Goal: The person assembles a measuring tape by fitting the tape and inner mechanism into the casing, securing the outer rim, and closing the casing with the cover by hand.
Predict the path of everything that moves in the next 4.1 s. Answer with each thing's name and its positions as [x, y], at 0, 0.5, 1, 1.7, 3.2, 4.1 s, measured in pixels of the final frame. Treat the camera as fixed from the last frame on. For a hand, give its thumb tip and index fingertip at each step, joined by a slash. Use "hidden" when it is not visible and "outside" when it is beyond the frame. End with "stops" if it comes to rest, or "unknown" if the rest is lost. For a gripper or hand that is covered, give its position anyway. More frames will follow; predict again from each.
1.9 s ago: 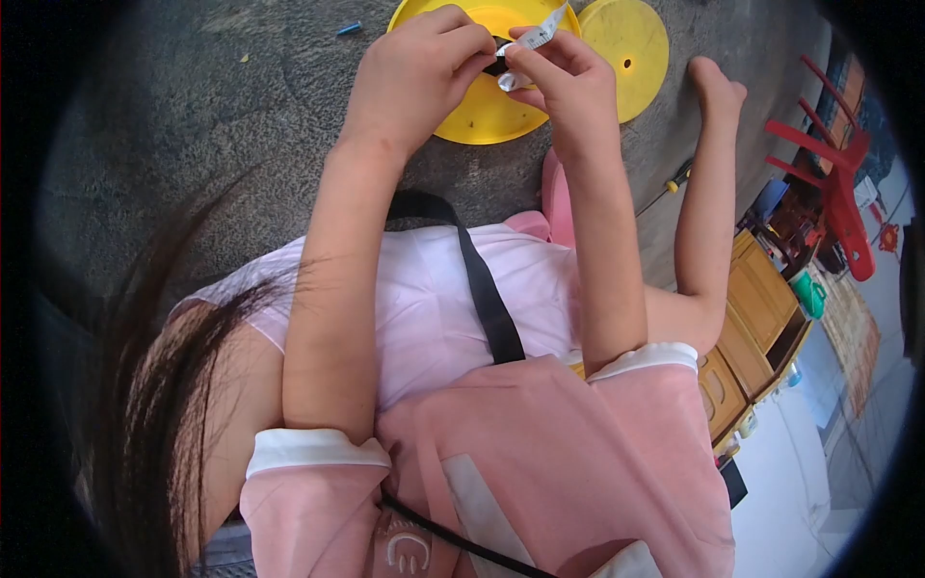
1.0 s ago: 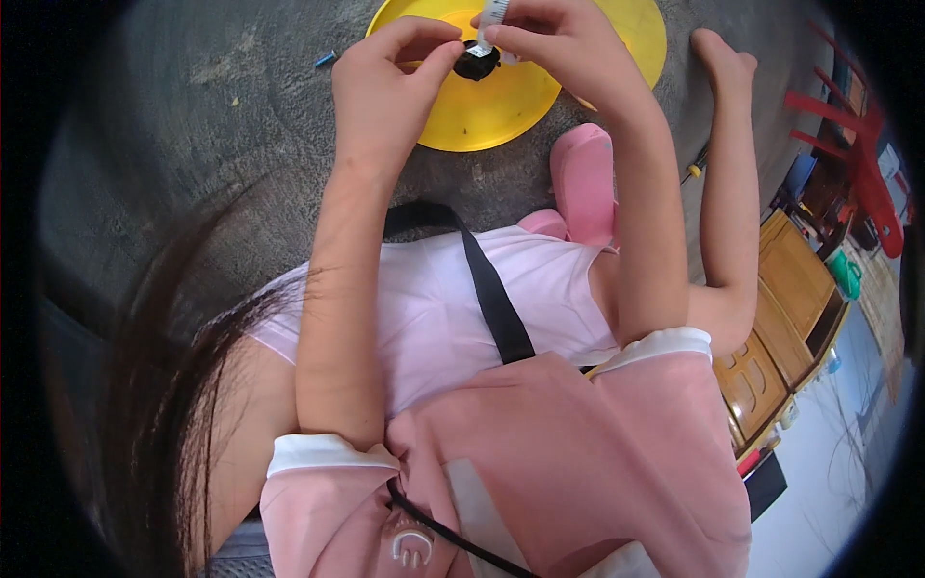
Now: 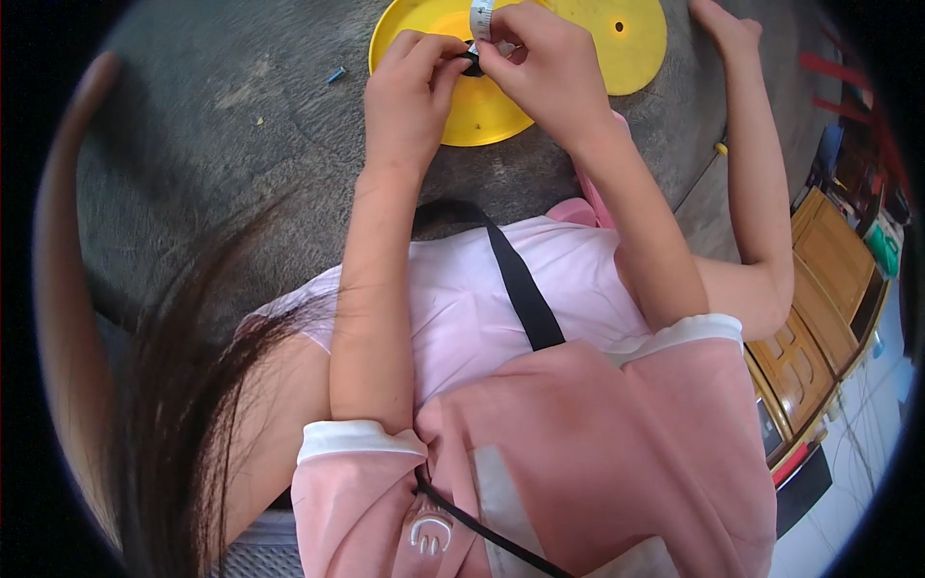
yellow casing half with black hub: [465, 78] [486, 80] [486, 75] [493, 75] [502, 79] [503, 82]
white measuring tape: [481, 20] [497, 15] [492, 7] [496, 5] [484, 15] [481, 27]
left hand: [466, 61]/[459, 50] [483, 69]/[475, 57] [478, 62]/[466, 52] [486, 60]/[480, 47] [490, 61]/[477, 48] [492, 65]/[480, 61]

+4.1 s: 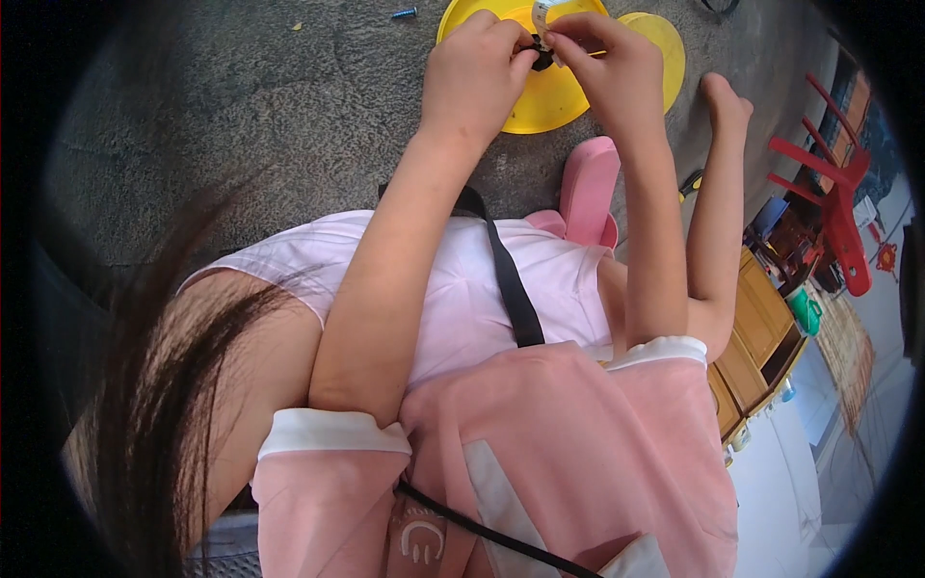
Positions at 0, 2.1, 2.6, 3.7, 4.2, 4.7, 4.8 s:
white measuring tape: [542, 14] [552, 58] [605, 48] [630, 17] [630, 18] [627, 22] [624, 24]
left hand: [532, 52]/[521, 45] [537, 71]/[530, 44] [531, 75]/[532, 50] [534, 83]/[537, 62] [532, 75]/[536, 51] [529, 69]/[529, 58] [528, 68]/[528, 58]
right hand: [553, 36]/[560, 28] [561, 62]/[573, 58] [547, 64]/[559, 64] [554, 75]/[555, 63] [561, 76]/[560, 61] [573, 78]/[565, 64] [570, 77]/[563, 65]

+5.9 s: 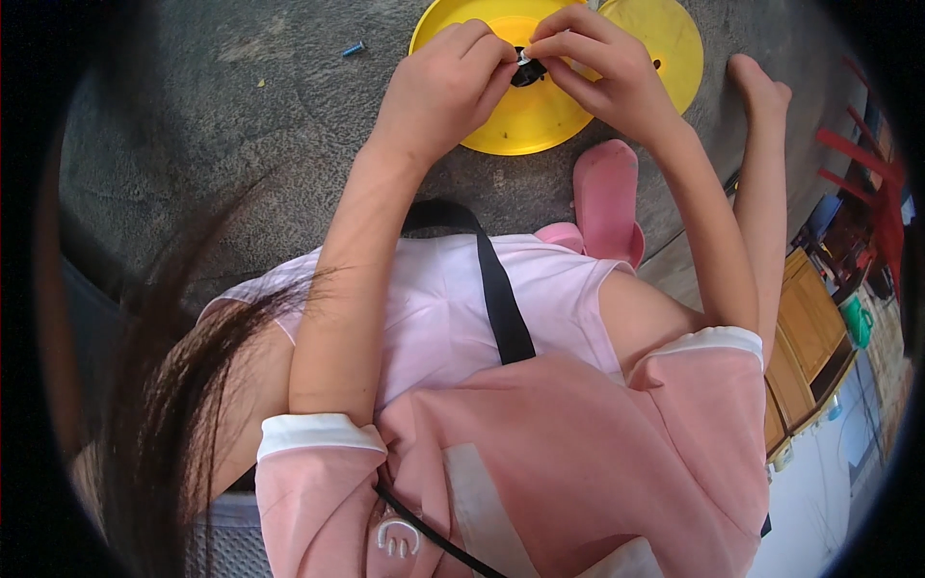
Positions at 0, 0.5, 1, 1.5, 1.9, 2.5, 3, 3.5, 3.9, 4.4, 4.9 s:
yellow casing half with black hub: [520, 79] [518, 81] [501, 77] stops
white measuring tape: [593, 6] [584, 8] outside outside outside outside stops
left hand: [510, 66]/[502, 60] [495, 74]/[502, 62] [484, 67]/[481, 62] [487, 85]/[487, 67] [490, 93]/[498, 61] [482, 60]/[488, 50] [493, 57]/[493, 50] [483, 57]/[491, 49] [473, 68]/[478, 55] [488, 50]/[497, 39] [487, 67]/[500, 53]
right hand: [554, 58]/[544, 46] [553, 60]/[550, 50] [529, 48]/[527, 36] [526, 61]/[527, 55] [525, 58]/[513, 51] [511, 81]/[536, 61] [490, 84]/[523, 62] [495, 79]/[523, 56] stops

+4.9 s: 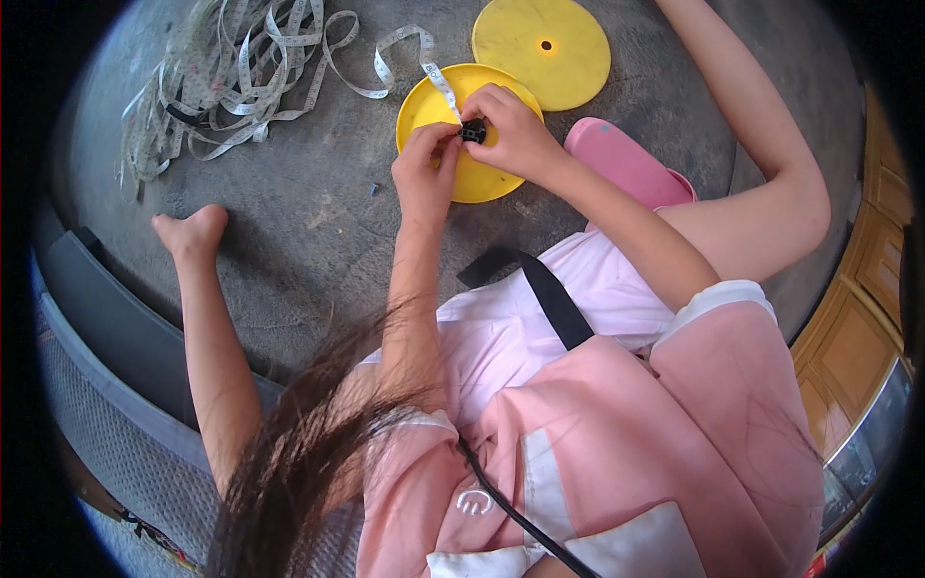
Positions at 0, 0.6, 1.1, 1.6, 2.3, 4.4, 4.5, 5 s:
yellow casing half with black hub: [471, 136] [470, 137] [467, 140] [465, 141] [452, 142] hidden [357, 200] [422, 173]
white measuring tape: [435, 75] [436, 73] [438, 74] [438, 77] [439, 72] [360, 93] [414, 114] [414, 114]
left hand: [457, 141]/[453, 128] [455, 137]/[454, 127] [455, 141]/[456, 129] [457, 132]/[454, 126] [423, 145]/[400, 126] unknown
right hand: [469, 141]/[472, 117] [464, 141]/[468, 115] [468, 145]/[469, 118] [470, 142]/[468, 115] [478, 76]/[459, 66] [392, 62]/[379, 51] [467, 23]/[460, 9] outside

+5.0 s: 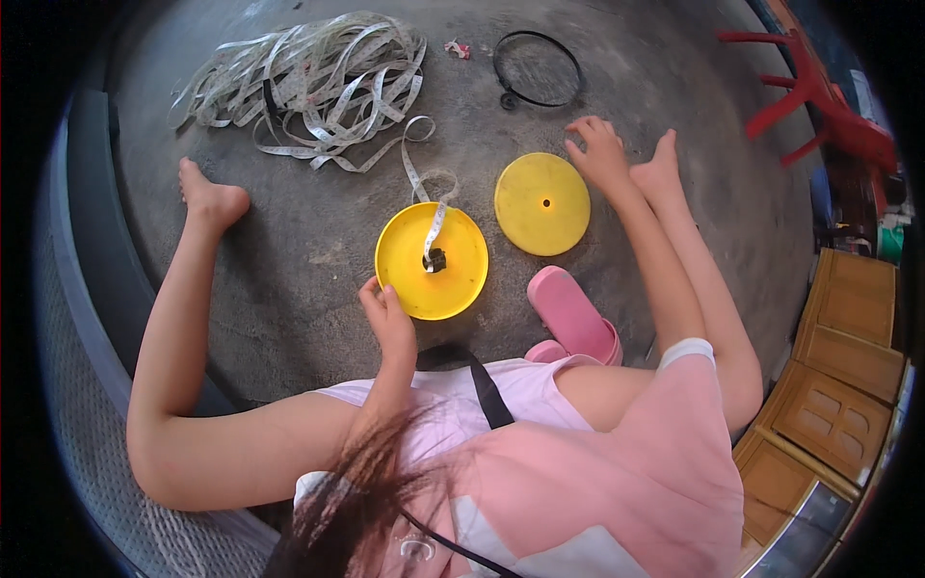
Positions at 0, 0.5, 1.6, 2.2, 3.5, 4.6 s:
yellow casing half with black hub: [432, 262] [435, 262] [437, 264] [437, 264] [436, 283] [431, 312]
black plastic rim ring: [539, 68] [539, 68] [491, 187] [464, 225] [439, 146] [427, 141]
left hand: [386, 285]/[380, 275] [400, 298]/[387, 292] [446, 241]/[447, 220] [423, 231]/[427, 220] [399, 249]/[398, 237] [392, 252]/[392, 244]
right hand: [569, 146]/[569, 132] [481, 177]/[468, 174] [476, 262]/[483, 259] [470, 301]/[462, 275] [480, 246]/[481, 227] [468, 252]/[464, 243]

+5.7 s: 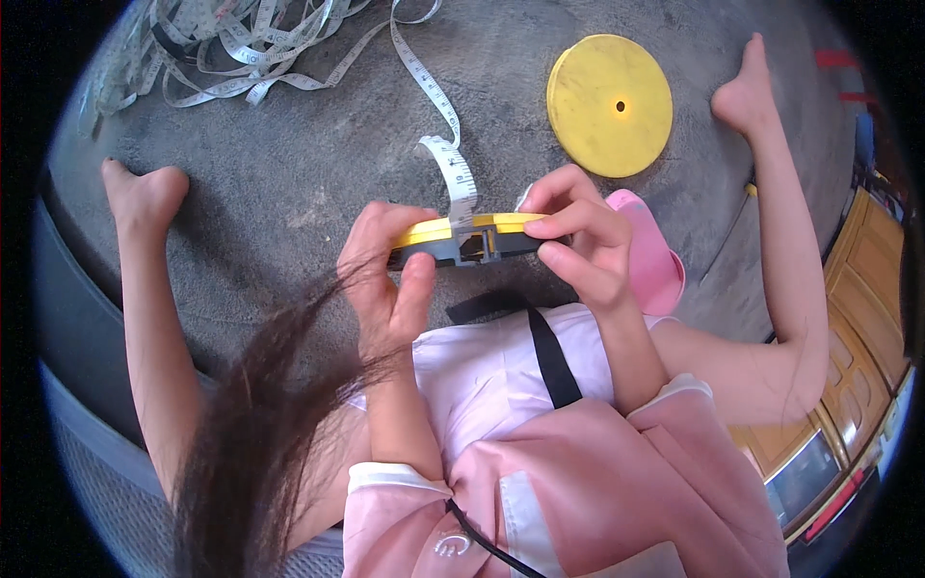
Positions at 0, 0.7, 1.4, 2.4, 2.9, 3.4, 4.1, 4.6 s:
white measuring tape: [458, 176] [458, 176] [458, 176] [447, 108] [447, 104] [448, 108] [459, 134] [459, 134]
black plastic rim ring: [470, 249] [487, 193] [493, 129] [614, 154] [603, 145] [577, 146] [475, 200] [464, 321]
left hand: [440, 257]/[426, 218] [455, 208]/[446, 171] [432, 185]/[403, 165] [483, 168]/[469, 158] [491, 170]/[477, 158] [493, 171]/[475, 162] [318, 224]/[367, 170] [444, 210]/[441, 181]
right hand: [543, 254]/[533, 231] [517, 199]/[519, 180] [563, 134]/[556, 127] [690, 144]/[677, 128] [688, 138]/[678, 124] [679, 139]/[668, 125] [670, 150]/[652, 114] [450, 217]/[446, 196]

